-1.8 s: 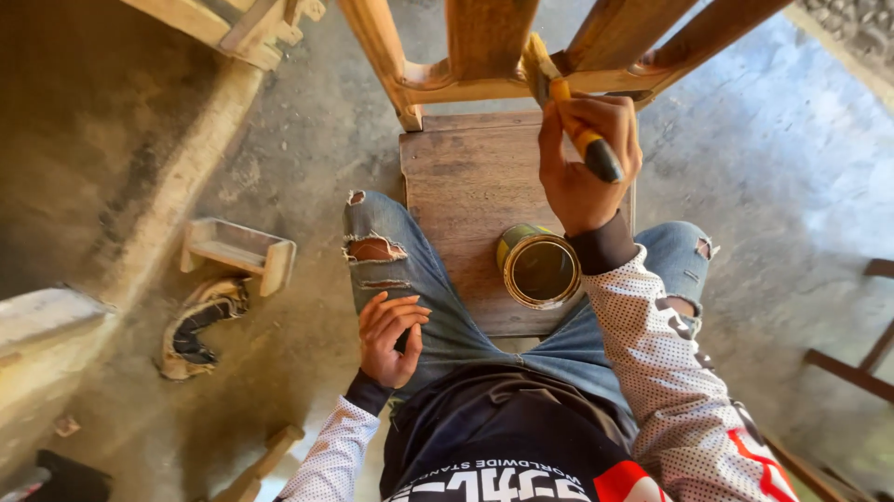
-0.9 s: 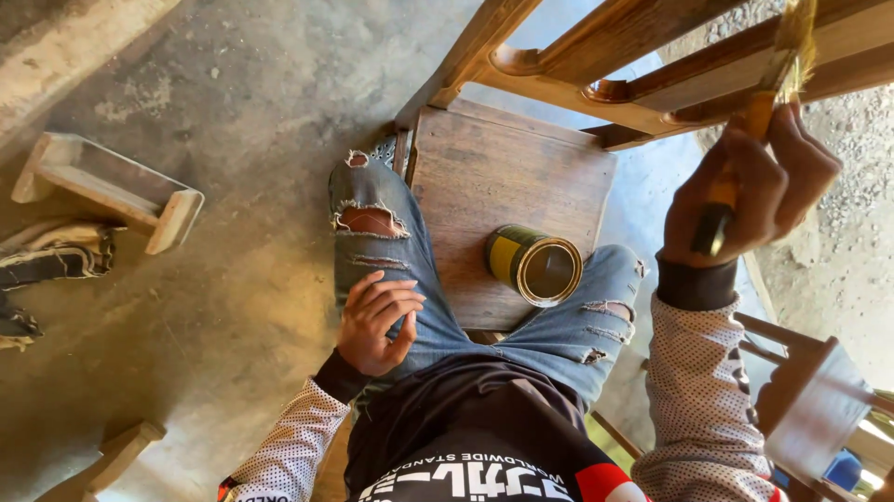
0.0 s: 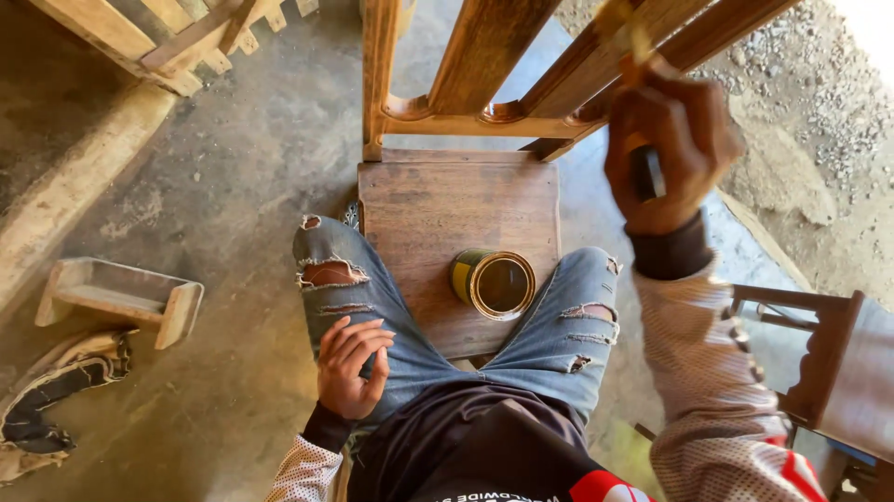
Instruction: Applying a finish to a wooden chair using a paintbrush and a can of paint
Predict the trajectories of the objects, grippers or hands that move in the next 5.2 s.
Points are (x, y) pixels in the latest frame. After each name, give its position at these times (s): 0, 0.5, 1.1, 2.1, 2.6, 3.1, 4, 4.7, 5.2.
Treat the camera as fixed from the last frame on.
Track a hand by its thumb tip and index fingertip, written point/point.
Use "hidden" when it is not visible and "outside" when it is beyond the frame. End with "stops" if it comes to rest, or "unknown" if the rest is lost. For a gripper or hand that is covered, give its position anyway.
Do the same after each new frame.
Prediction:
yellow-handled paintbrush with black tip: (636, 86) (651, 217) (587, 294) (629, 151) (626, 156) (625, 138) (634, 125) (632, 125) (611, 151)
left hand: (385, 352)/(393, 344) (388, 338)/(397, 337) (429, 324)/(414, 269) (378, 341)/(381, 325) (381, 335)/(385, 323) (383, 333)/(386, 321) (378, 333)/(384, 319) stops
right hand: (619, 90)/(626, 116) (644, 208)/(659, 241) (608, 293)/(599, 292) (628, 147)/(637, 149) (615, 161)/(636, 158) (614, 137)/(624, 144) (630, 119)/(650, 114) (624, 120)/(638, 123) (602, 155)/(609, 159)

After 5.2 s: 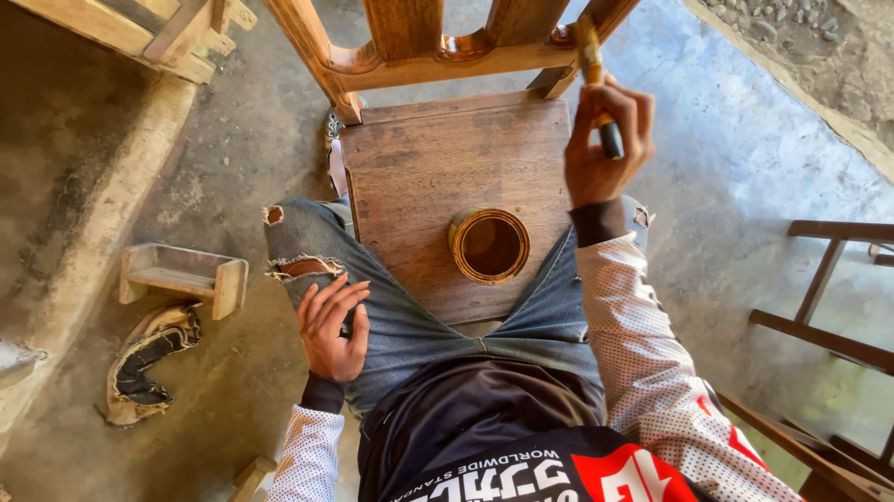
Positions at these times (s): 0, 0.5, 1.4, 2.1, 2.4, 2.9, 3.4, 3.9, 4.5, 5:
yellow-handled paintbrush with black tip: (595, 81) (578, 104) (631, 210) (651, 197) (662, 111) (656, 83) outside (693, 31) outside outside
left hand: (364, 309)/(370, 296) (364, 304)/(371, 292) (360, 320)/(343, 287) (402, 342)/(366, 294) (409, 345)/(372, 298) (401, 356)/(360, 313) (394, 362)/(348, 321) (389, 363)/(343, 321) stops
right hand: (586, 88)/(592, 91) (571, 104)/(581, 109) (647, 212)/(647, 210) (663, 206)/(658, 199) (659, 123)/(666, 111) (659, 87)/(661, 80) outside (691, 31)/(703, 20) outside outside

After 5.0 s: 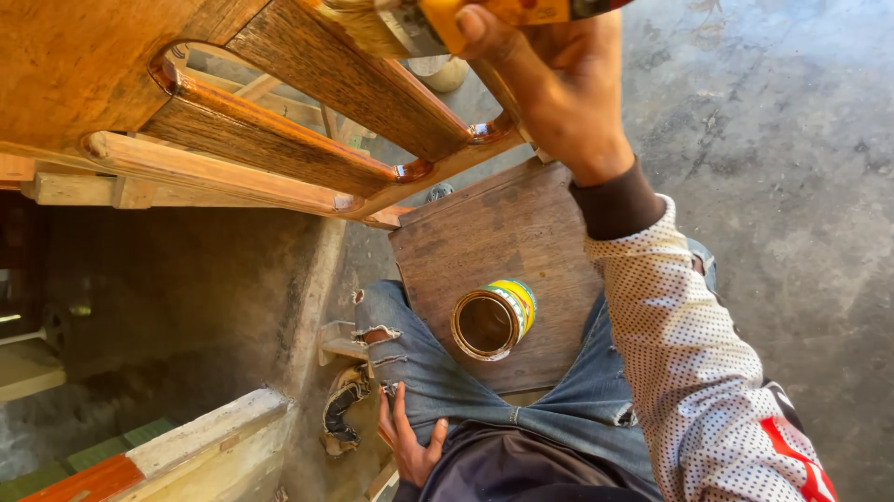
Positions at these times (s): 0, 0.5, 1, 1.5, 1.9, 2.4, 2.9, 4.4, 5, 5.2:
yellow-handled paintbrush with black tip: (454, 14) (436, 31) (526, 105) (526, 129) (478, 40) (727, 214) (707, 288) (667, 261) (683, 253) (689, 240)
left hand: (445, 423)/(402, 389) (456, 420)/(414, 386) (460, 412)/(421, 377) (460, 411)/(419, 378) (466, 414)/(421, 382) (457, 405)/(415, 374) (426, 358)/(412, 326) (482, 331)/(456, 329) (468, 373)/(471, 371) (464, 382)/(466, 378)
right hand: (474, 29)/(484, 1) (457, 21)/(449, 18) (526, 120)/(540, 94) (523, 139)/(537, 123) (497, 34)/(516, 14) (773, 234)/(755, 214) (744, 292)/(725, 299) (702, 260)/(697, 256) (716, 245)/(699, 252) (725, 236)/(702, 246)

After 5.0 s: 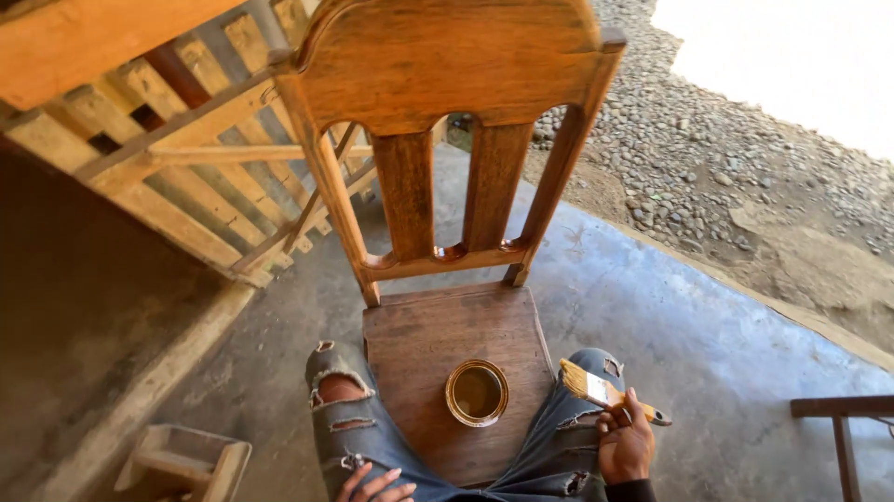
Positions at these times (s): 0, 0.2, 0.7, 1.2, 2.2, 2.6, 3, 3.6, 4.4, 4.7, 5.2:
yellow-handled paintbrush with black tip: (615, 397) (617, 389) (568, 365) (500, 375) (498, 377) (543, 398) (551, 403) (533, 327) (321, 161) (344, 225) (330, 184)
left hand: (411, 493)/(417, 488) (412, 499)/(413, 495) outside/(432, 485) outside/(436, 492) outside/(433, 498) outside/(428, 497) outside stops
right hand: (639, 394)/(626, 398) (642, 389)/(626, 395) (578, 364)/(579, 354) (489, 379)/(497, 371) (494, 382)/(501, 377) (549, 411)/(551, 397) (572, 411)/(574, 400) (545, 333)/(547, 320) (327, 171)/(337, 163) (348, 227)/(352, 217) (336, 190)/(342, 186)

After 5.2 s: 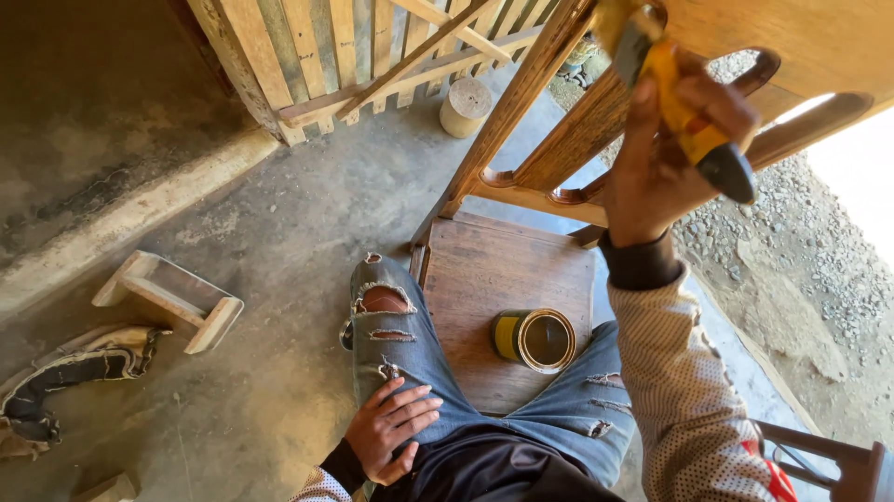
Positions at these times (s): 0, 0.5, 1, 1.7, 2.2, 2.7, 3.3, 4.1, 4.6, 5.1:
yellow-handled paintbrush with black tip: (664, 72) (599, 104) (609, 73) (570, 136) (655, 101) (623, 118) (581, 127) (629, 123) (595, 114) (622, 108)
right hand: (648, 82)/(696, 85) (593, 119)/(619, 114) (596, 90)/(601, 87) (553, 151)/(556, 156) (629, 101)/(638, 114) (601, 130)/(615, 138) (569, 138)/(574, 139) (602, 134)/(618, 143) (572, 132)/(583, 136) (591, 122)/(602, 126)

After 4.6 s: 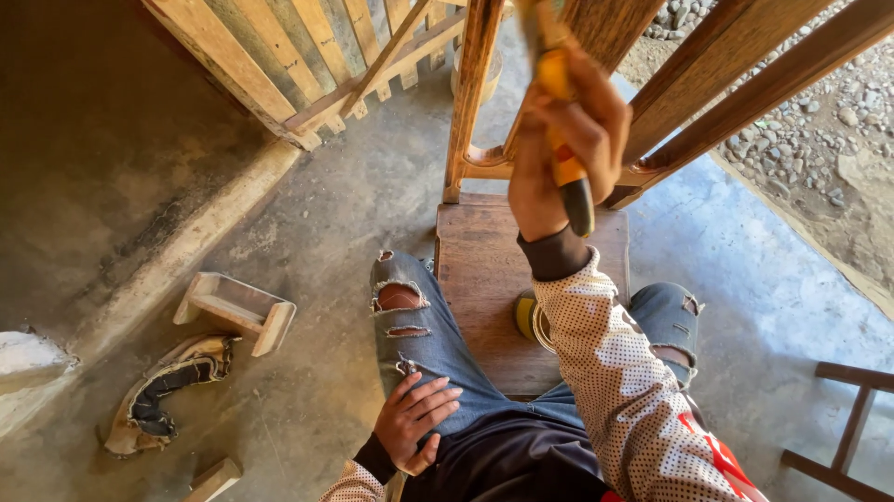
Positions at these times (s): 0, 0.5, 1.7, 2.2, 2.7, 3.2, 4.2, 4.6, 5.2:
yellow-handled paintbrush with black tip: (555, 77) (584, 65) (622, 89) (533, 165) (584, 121) (488, 214) (583, 110) (495, 187) (535, 144)
left hand: (440, 437)/(459, 405) (442, 437)/(462, 404) (444, 435)/(460, 404) (448, 437)/(462, 404) (445, 446)/(463, 410) (460, 450)/(473, 418) (464, 446)/(480, 412) stops
right hand: (534, 102)/(542, 108) (553, 87)/(560, 93) (595, 96)/(625, 105) (517, 177)/(532, 177) (557, 130)/(559, 141) (487, 227)/(476, 222) (560, 125)/(551, 148) (489, 201)/(494, 192) (505, 173)/(508, 176)

